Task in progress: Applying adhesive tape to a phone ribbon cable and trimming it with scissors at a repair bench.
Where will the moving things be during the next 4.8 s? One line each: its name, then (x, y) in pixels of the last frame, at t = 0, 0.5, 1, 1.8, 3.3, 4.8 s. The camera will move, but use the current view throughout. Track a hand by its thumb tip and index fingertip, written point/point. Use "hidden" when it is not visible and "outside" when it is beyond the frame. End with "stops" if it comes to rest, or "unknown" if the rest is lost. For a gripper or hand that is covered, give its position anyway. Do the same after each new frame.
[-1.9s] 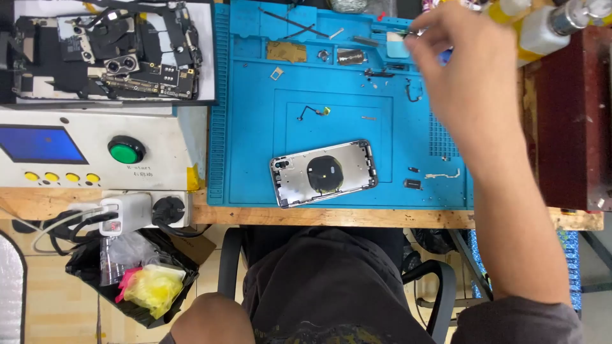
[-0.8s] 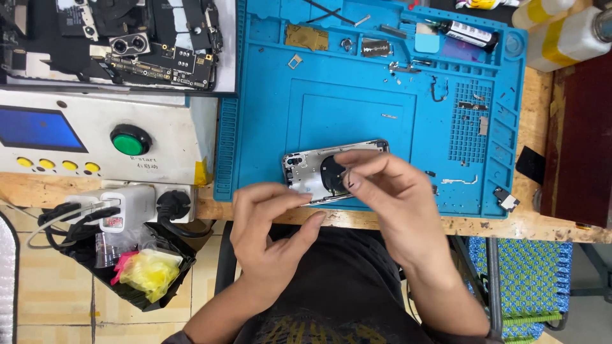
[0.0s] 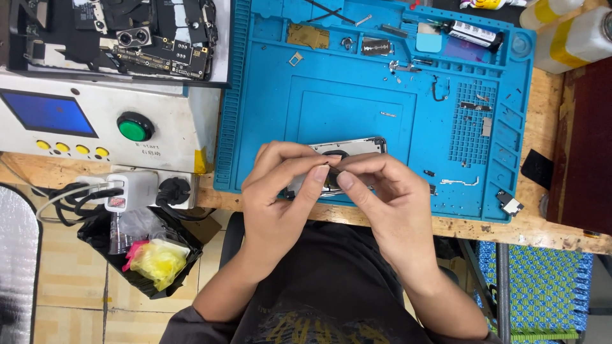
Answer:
black ribbon cable with yellow tape: (332, 170) (343, 190) (359, 191) (356, 243) (353, 250) (298, 182)
left hand: (324, 169)/(333, 157) (339, 178)/(349, 163) (349, 214)/(348, 205) (350, 249)/(349, 237) (345, 251)/(346, 243) (298, 198)/(298, 190)
right hand: (343, 175)/(341, 170) (348, 180)/(357, 157) (362, 190)/(377, 162) (359, 244)/(361, 233) (362, 254)/(360, 241) (314, 203)/(304, 193)

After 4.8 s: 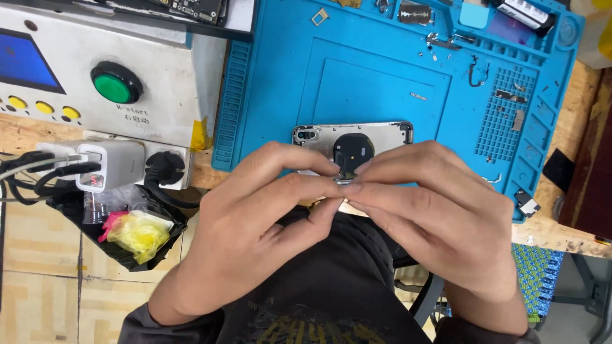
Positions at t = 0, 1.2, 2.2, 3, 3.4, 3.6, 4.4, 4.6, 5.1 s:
black ribbon cable with yellow tape: (344, 179) (498, 195) (416, 166) (396, 176) (404, 180) (423, 204) (423, 225) stops
small thin metal bracket: (418, 97) (418, 97) (418, 97) (418, 107) (437, 155) (456, 200) (442, 212) (440, 212) (434, 215)
left hand: (339, 198)/(341, 189) (316, 186)/(315, 173) (422, 176)/(429, 143) (407, 185)/(414, 161) (419, 186)/(430, 175) (442, 209)/(453, 199) (446, 235)/(446, 218) (445, 234)/(446, 218) (441, 230)/(443, 218)
right hand: (355, 204)/(348, 192) (531, 200)/(559, 182) (456, 173)/(467, 145) (436, 104)/(444, 103) (481, 145)/(486, 143) (490, 206)/(534, 201) (474, 228)/(525, 223) (473, 230)/(525, 227) (467, 228)/(511, 225)

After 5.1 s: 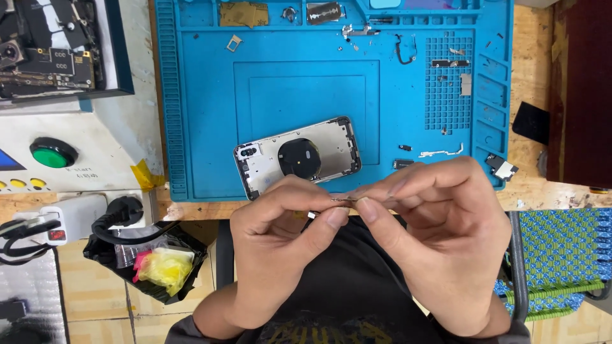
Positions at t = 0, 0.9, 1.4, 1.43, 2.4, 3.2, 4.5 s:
black ribbon cable with yellow tape: (320, 212) (318, 211) (316, 211) (316, 211) (319, 205) (299, 206) (300, 187)
left hand: (342, 214)/(336, 202) (339, 212)/(333, 200) (339, 210)/(331, 200) (339, 210)/(331, 200) (341, 209)/(332, 198) (325, 194)/(320, 199) (289, 180)/(293, 197)
right hand: (365, 207)/(401, 195) (361, 211)/(395, 196) (357, 213)/(392, 194) (357, 212)/(392, 193) (352, 199)/(389, 175) (379, 189)/(380, 176) (306, 181)/(307, 179)

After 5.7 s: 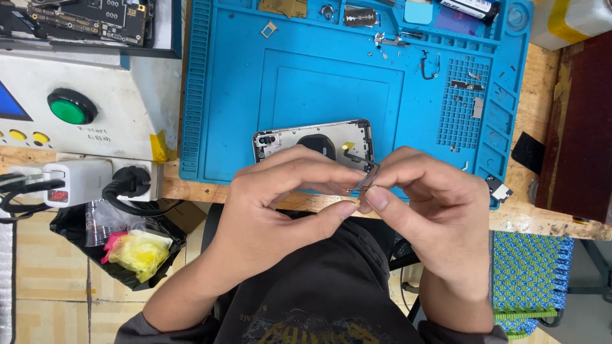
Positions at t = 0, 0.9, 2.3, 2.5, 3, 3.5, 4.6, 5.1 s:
black ribbon cable with yellow tape: (365, 172) (367, 184) (358, 246) (367, 244) (351, 255) (351, 255) (360, 190) (348, 213)
left hand: (354, 205)/(360, 176) (354, 208)/(360, 190) (314, 173)/(336, 158) (352, 269)/(370, 187) (367, 282)/(372, 234) (368, 276)/(371, 232) (329, 217)/(331, 191) (336, 225)/(338, 218)
right hand: (369, 190)/(369, 189) (367, 203)/(369, 197) (384, 219)/(379, 234) (393, 231)/(385, 247) (388, 246)/(383, 258) (389, 249)/(386, 260) (354, 207)/(360, 206) (347, 228)/(356, 221)

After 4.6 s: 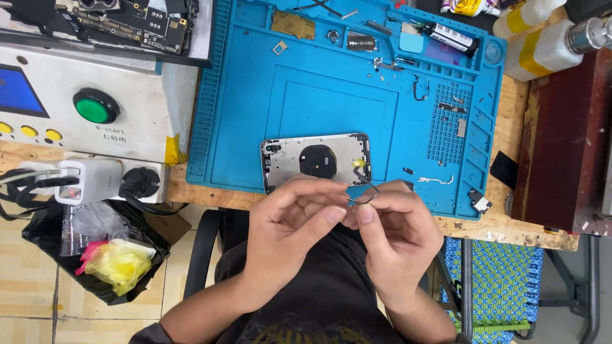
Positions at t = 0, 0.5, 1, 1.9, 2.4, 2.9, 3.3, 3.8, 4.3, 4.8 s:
black ribbon cable with yellow tape: (368, 189) (357, 210) (331, 208) (325, 191) (302, 196) (304, 215) (312, 219) (310, 235) (318, 240) (312, 240)
left hand: (342, 212)/(342, 189) (347, 220)/(350, 213) (326, 213)/(327, 209) (320, 205)/(323, 199) (301, 200)/(303, 196) (304, 202)/(306, 194) (309, 208)/(314, 205) (313, 213)/(317, 206) (318, 219)/(319, 211) (310, 223)/(311, 209)
right hand: (362, 205)/(367, 205) (355, 225)/(362, 218) (386, 219)/(374, 203) (371, 202)/(357, 196) (318, 209)/(317, 194) (323, 210)/(317, 206) (339, 198)/(324, 195) (327, 214)/(323, 202) (326, 219)/(323, 210) (321, 223)/(318, 214)

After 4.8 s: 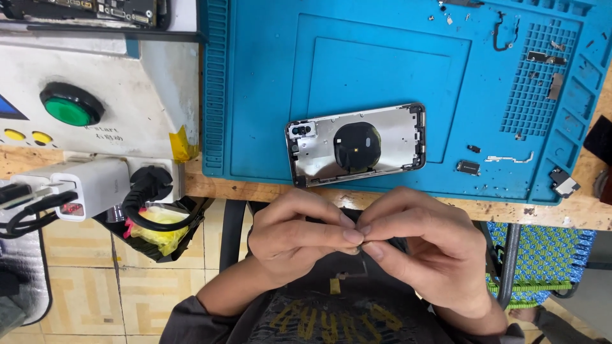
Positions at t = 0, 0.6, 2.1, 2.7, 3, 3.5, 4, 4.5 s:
black ribbon cable with yellow tape: (356, 271) (348, 265) (394, 150) (345, 202) (337, 193) (333, 175) (344, 194) (324, 188)
left hand: (352, 248)/(354, 233) (344, 256)/(345, 241) (314, 306)/(331, 295) (370, 213)/(324, 162) (355, 203)/(320, 163) (349, 194)/(305, 146) (358, 215)/(324, 152) (347, 204)/(312, 146)
right hand: (366, 245)/(361, 233) (359, 250)/(358, 238) (387, 175)/(393, 175) (366, 200)/(380, 188) (363, 193)/(376, 190) (362, 204)/(371, 189) (375, 214)/(362, 201) (383, 201)/(379, 194)

